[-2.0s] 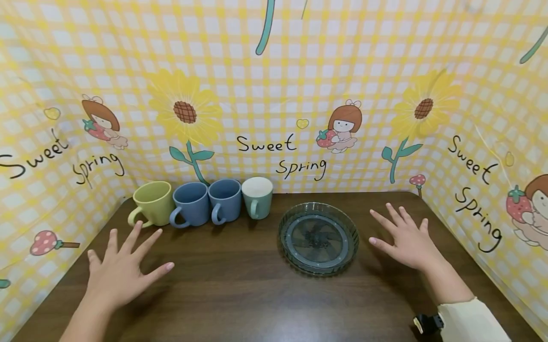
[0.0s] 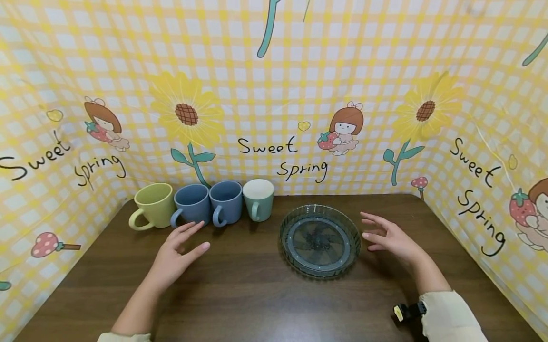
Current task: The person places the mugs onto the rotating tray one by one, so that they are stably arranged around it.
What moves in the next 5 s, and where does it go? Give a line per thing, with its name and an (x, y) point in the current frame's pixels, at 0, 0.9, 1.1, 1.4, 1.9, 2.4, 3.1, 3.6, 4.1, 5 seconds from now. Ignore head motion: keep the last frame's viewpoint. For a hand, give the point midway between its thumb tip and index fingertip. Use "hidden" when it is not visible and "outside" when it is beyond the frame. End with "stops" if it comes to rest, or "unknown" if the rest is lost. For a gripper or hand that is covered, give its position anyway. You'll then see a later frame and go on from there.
left hand: (199, 232) (216, 228) (219, 227) (224, 225) (230, 223) (240, 221) (244, 213) (249, 212) (246, 212) (244, 213)

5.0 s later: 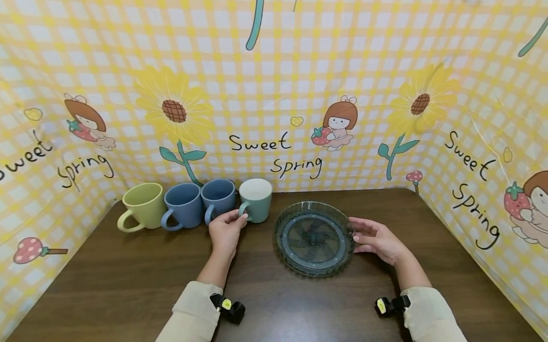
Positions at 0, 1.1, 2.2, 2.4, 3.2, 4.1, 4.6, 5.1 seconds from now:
teal mug with white interior: (255, 199) (266, 194) (282, 193) (286, 194) (296, 196) (304, 204) stops
left hand: (237, 212) (244, 205) (256, 202) (260, 202) (268, 202) (275, 205) (271, 204) (267, 204)

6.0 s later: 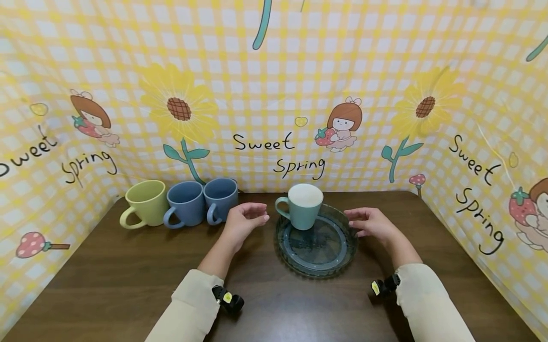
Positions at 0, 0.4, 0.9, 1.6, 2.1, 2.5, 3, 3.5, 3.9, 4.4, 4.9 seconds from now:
teal mug with white interior: (304, 206) (305, 206) (308, 205) (310, 205) (312, 205) (314, 205) (317, 206) (319, 205) stops
left hand: (258, 211) (252, 213) (245, 216) (233, 220) (219, 221) (209, 221) (202, 222) (200, 217) (204, 215) stops
right hand: (337, 218) (337, 221) (340, 223) (342, 226) (342, 228) (343, 230) (343, 234) stops

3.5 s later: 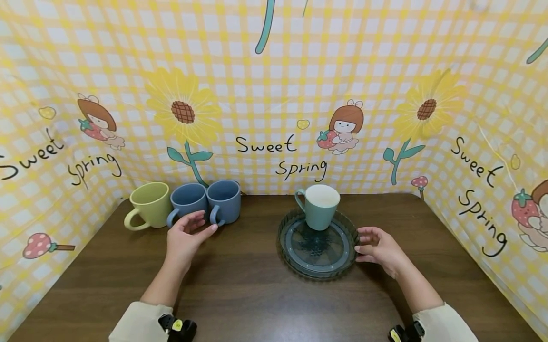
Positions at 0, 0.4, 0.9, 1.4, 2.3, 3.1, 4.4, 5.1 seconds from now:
blue mug: (223, 201) (223, 201) (223, 201) (224, 201) (227, 202) (237, 203) (247, 201) (255, 201)
left hand: (203, 218) (207, 216) (211, 216) (208, 215) (205, 214) (211, 214) (218, 209) (225, 207)

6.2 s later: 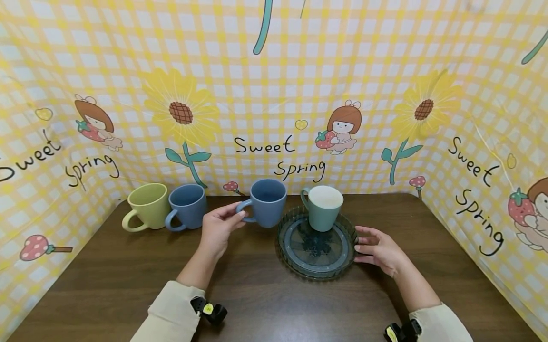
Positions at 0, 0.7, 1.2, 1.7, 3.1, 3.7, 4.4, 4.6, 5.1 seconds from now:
teal mug with white interior: (324, 208) (324, 208) (324, 208) (324, 208) (331, 210) (334, 211) (337, 213) stops
blue mug: (268, 202) (277, 204) (284, 206) (290, 208) (298, 212) (300, 213) (302, 212) stops
left hand: (236, 207) (243, 208) (251, 209) (258, 210) (269, 218) (270, 221) (271, 216) (271, 214) (269, 211)

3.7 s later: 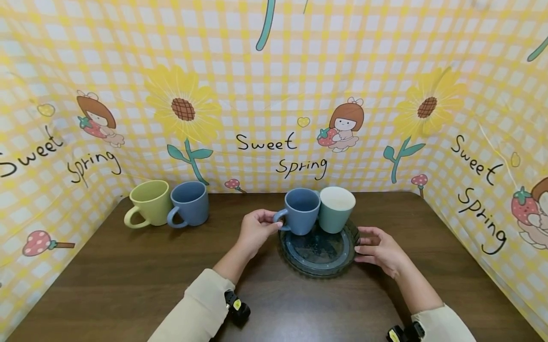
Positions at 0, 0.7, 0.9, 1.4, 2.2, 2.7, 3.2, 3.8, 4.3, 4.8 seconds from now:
left hand: (272, 219) (272, 213) (273, 212) (271, 209) (259, 208) (254, 208) (246, 211) (233, 212) (225, 218) (211, 222)
right hand: (346, 237) (349, 236) (347, 235) (346, 229) (346, 226) (346, 227) stops

